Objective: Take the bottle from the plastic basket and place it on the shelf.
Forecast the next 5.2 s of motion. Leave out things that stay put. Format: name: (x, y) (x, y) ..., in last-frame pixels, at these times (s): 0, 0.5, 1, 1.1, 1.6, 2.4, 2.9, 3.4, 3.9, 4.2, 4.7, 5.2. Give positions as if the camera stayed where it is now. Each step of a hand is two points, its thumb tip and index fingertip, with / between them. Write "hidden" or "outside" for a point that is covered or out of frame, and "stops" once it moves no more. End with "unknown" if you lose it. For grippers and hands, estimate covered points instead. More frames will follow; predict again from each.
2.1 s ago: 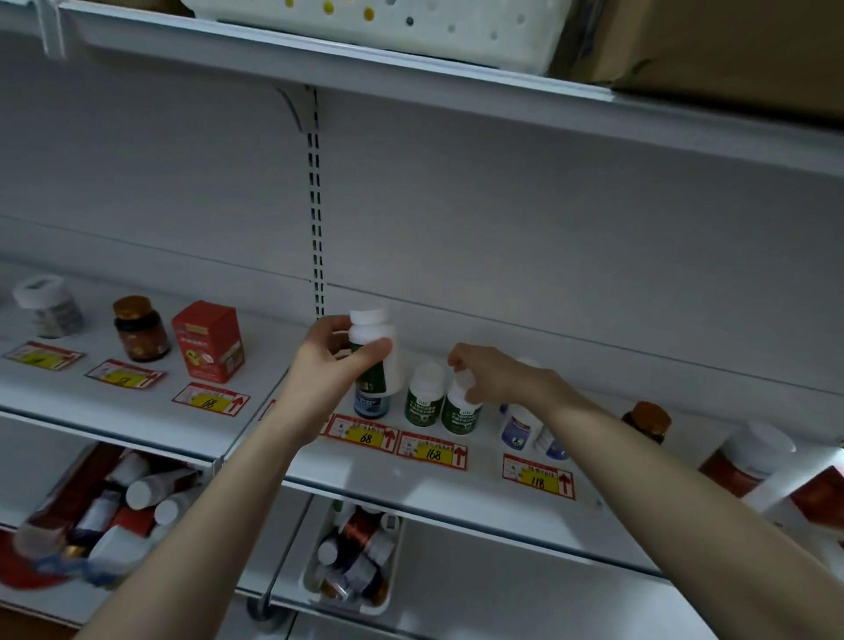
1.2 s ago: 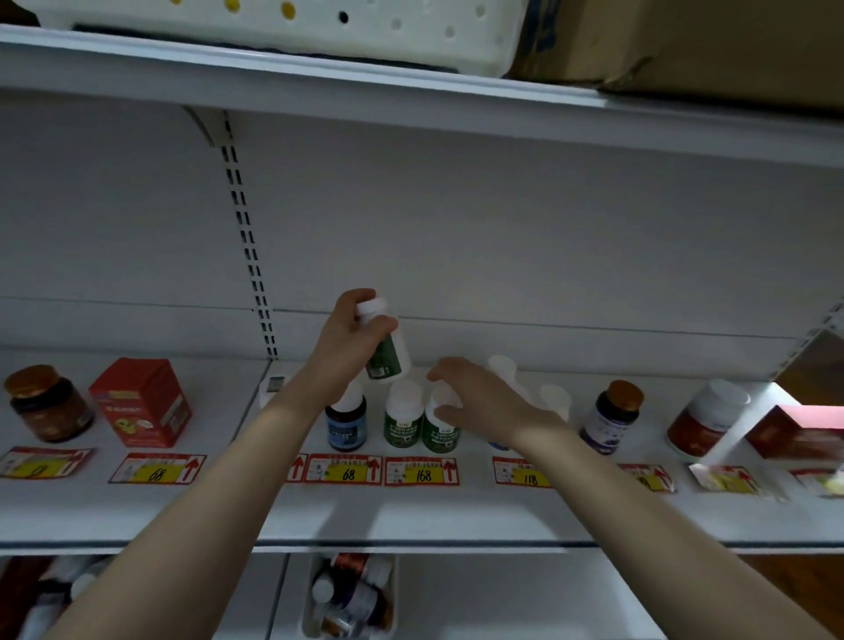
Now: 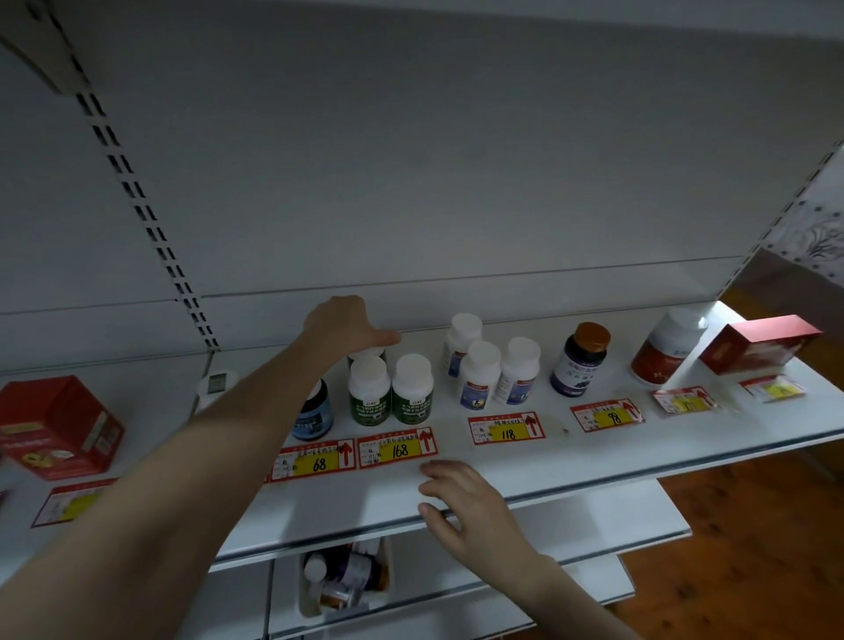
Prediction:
purple bottle with orange cap: (359, 570) (359, 570) (359, 570) (359, 570) (359, 570) (359, 570) (359, 570) (361, 571) (321, 572) (305, 578) outside outside
red and white bottle: (351, 537) (351, 537) (351, 537) (351, 537) (351, 537) (351, 537) (351, 537) (351, 537) (355, 532) (357, 538) (368, 599) outside
left hand: (404, 336)/(362, 332) (400, 334)/(364, 334) (381, 303)/(344, 328) (363, 289)/(337, 312) (324, 416)/(298, 445) outside/(265, 635) (354, 582)/(336, 563) (334, 607)/(338, 571) (315, 595)/(297, 566) (302, 599)/(283, 589) outside outside
right hand: (422, 496)/(420, 487) (418, 501)/(419, 490) (419, 504)/(418, 491) (420, 503)/(418, 494) (422, 495)/(418, 479) (369, 618)/(367, 608) (378, 522)/(377, 514) (374, 536)/(374, 514) (364, 544)/(370, 514) (368, 553)/(371, 528) (379, 610)/(391, 567) outside

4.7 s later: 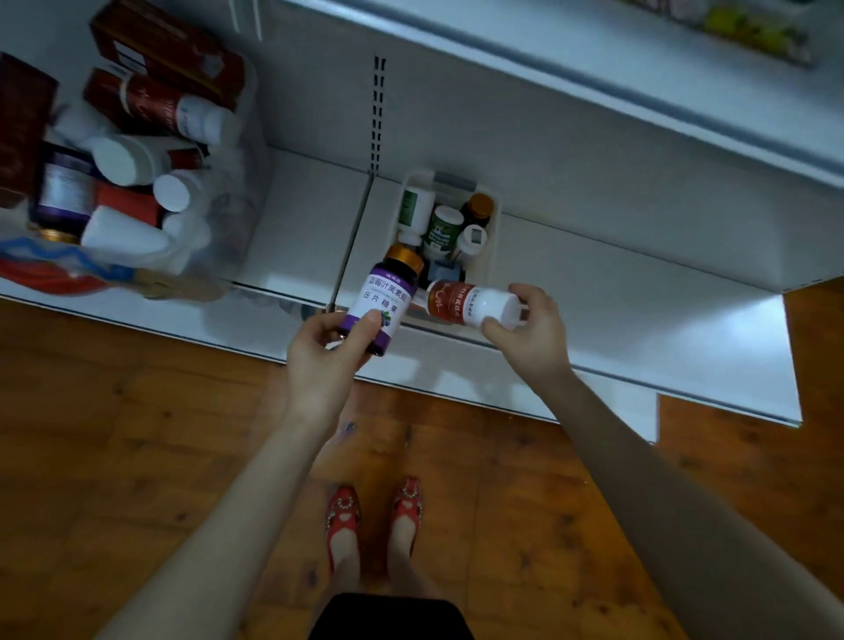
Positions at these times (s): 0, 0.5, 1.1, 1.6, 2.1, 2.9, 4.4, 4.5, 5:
purple bottle with orange cap: (384, 300) (557, 354) hidden hidden hidden hidden outside outside outside
red and white bottle: (472, 305) (629, 470) outside outside outside outside outside stops
left hand: (372, 313)/(358, 322) (524, 386)/(472, 387) unknown
right hand: (483, 320)/(507, 288) (730, 456)/(705, 413) outside unknown

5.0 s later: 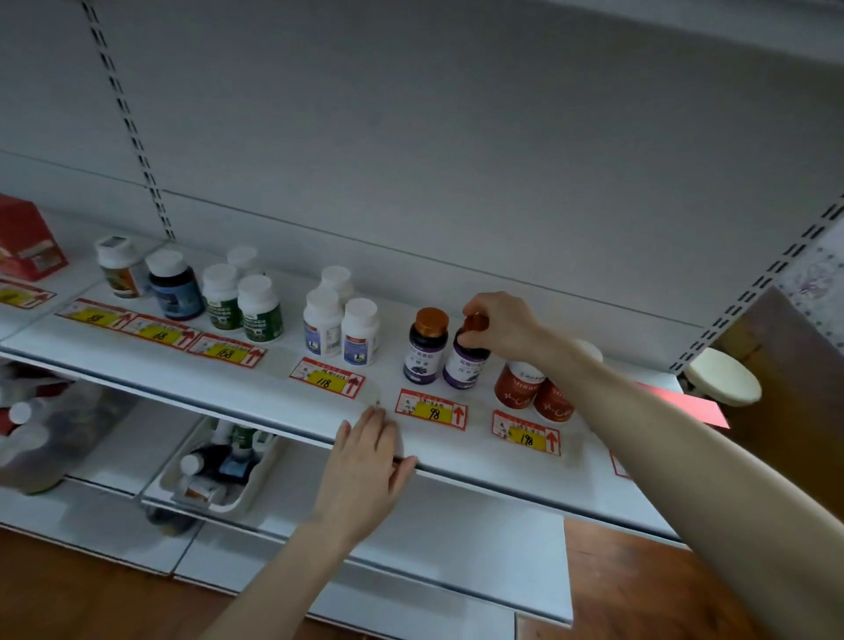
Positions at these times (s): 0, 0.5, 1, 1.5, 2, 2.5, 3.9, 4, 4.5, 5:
dark bottle with blue label and white cap: (204, 461) (204, 461) (204, 461) (204, 461) (204, 461) (204, 461) (172, 457) (161, 461) (118, 468) outside
dark bottle with blue label and white cap: (236, 467) (236, 467) (236, 467) (236, 467) (236, 467) (236, 467) (235, 468) (240, 469) (225, 453) (102, 520)
left hand: (414, 439)/(389, 440) (406, 454)/(390, 431) (408, 455)/(389, 440) (407, 456)/(388, 439) (375, 461)/(375, 459) (49, 552)/(63, 552) (169, 458)/(159, 449) (158, 461)/(142, 450) (111, 464)/(96, 454) outside
right hand: (457, 335)/(463, 307) (453, 336)/(461, 312) (451, 335)/(462, 315) (450, 335)/(465, 320) (447, 322)/(452, 314) (116, 442)/(129, 435) (235, 469)/(243, 458) (242, 473)/(249, 459) (208, 471)/(234, 447) (79, 541)/(107, 491)

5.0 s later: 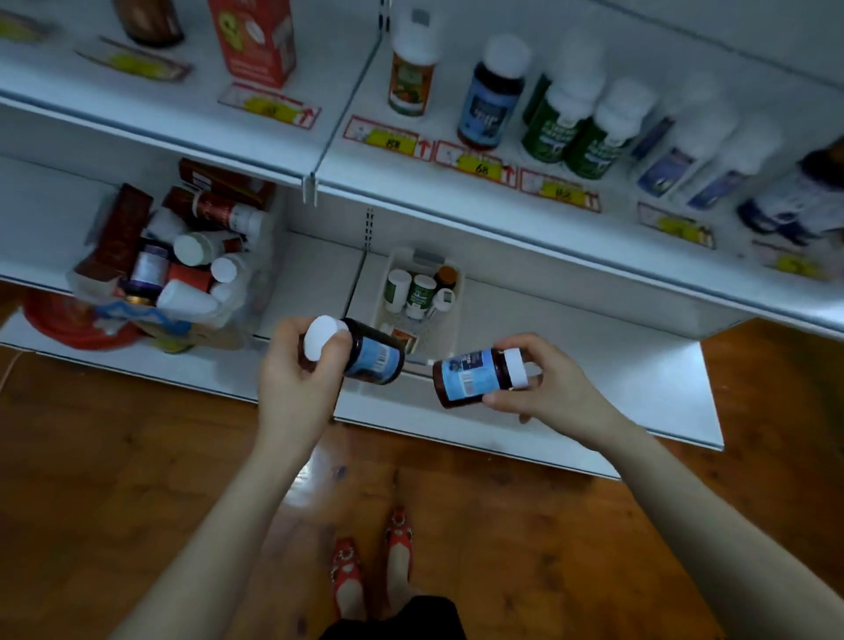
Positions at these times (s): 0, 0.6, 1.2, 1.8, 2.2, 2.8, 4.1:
dark bottle with blue label and white cap: (356, 351) (427, 280) (216, 266) outside (144, 129) outside outside
dark bottle with blue label and white cap: (480, 375) (658, 379) (526, 222) (149, 269) (380, 179) outside (505, 48)
left hand: (345, 325)/(329, 322) (417, 234)/(387, 214) (128, 183)/(129, 189) unknown
right hand: (482, 395)/(490, 348) (713, 344)/(706, 348) (550, 169)/(545, 167) (143, 222)/(155, 194) (415, 151)/(418, 104) outside outside

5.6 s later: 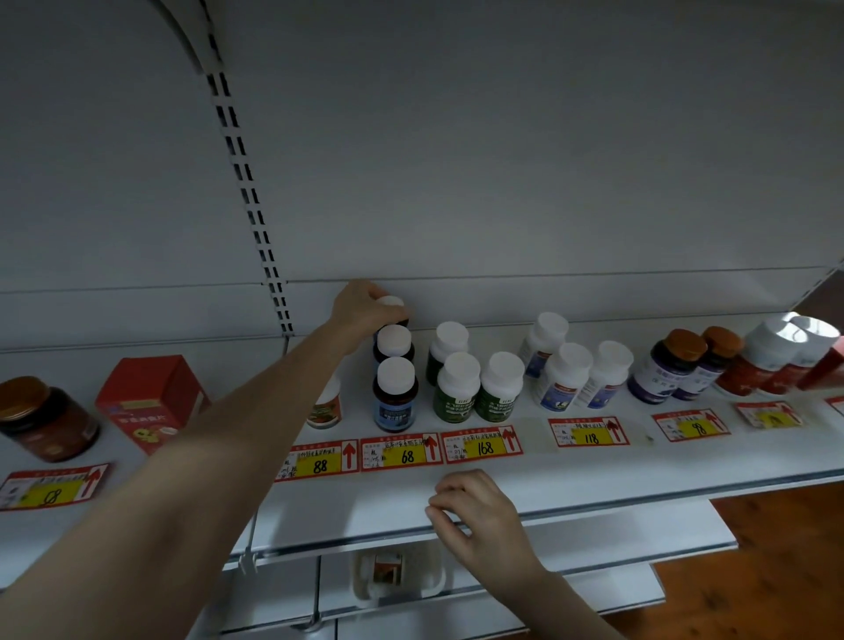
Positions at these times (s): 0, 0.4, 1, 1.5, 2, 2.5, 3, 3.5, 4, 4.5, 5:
white bottle with orange and green label: (382, 569) (382, 569) (382, 569) (382, 569) (382, 569) (382, 569) (395, 561) (378, 554) outside outside outside
white bottle with orange and green label: (413, 508) (413, 508) (413, 508) (413, 508) (413, 508) (413, 508) (413, 508) (410, 505) (422, 544) outside outside
left hand: (410, 317)/(397, 312) (414, 317)/(401, 307) (396, 285)/(370, 276) (364, 349)/(344, 320) outside (383, 617)/(379, 602) (394, 559)/(393, 553) (382, 565)/(368, 548) outside outside outside
right hand: (428, 504)/(430, 503) (427, 504)/(429, 502) (428, 504)/(429, 504) (433, 502)/(435, 505) (449, 609)/(444, 592) (435, 574)/(433, 559) (425, 509)/(423, 497) (408, 503)/(417, 487) (423, 538)/(426, 508) outside/(432, 628) (464, 611)/(449, 622)

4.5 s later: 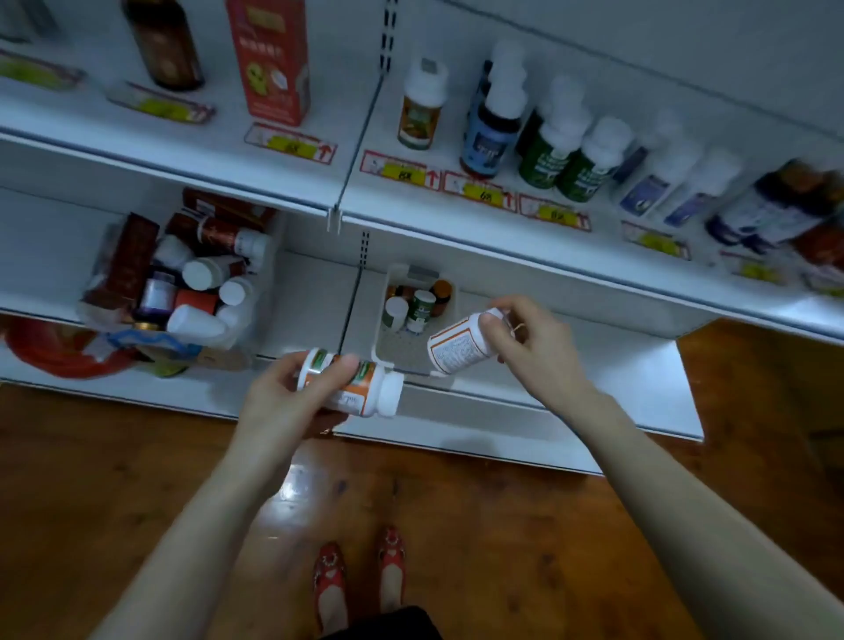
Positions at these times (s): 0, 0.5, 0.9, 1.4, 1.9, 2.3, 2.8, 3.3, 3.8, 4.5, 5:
white bottle with orange and green label: (351, 384) (318, 293) (102, 257) outside outside outside (226, 1) (250, 35) (300, 21) outside outside
white bottle with orange and green label: (468, 342) (521, 257) (361, 166) outside outside (244, 159) outside (433, 43) (427, 69) (430, 56) (433, 45)
left hand: (356, 360)/(349, 356) (299, 245)/(322, 270) (67, 218)/(96, 222) outside outside outside/(18, 83) outside outside/(245, 18) outside/(288, 4) outside (389, 194)/(388, 180)
right hand: (482, 316)/(480, 315) (564, 219)/(560, 203) (371, 115)/(383, 120) outside outside (256, 142)/(262, 108) outside (425, 16)/outside (416, 57)/(419, 40) outside outside

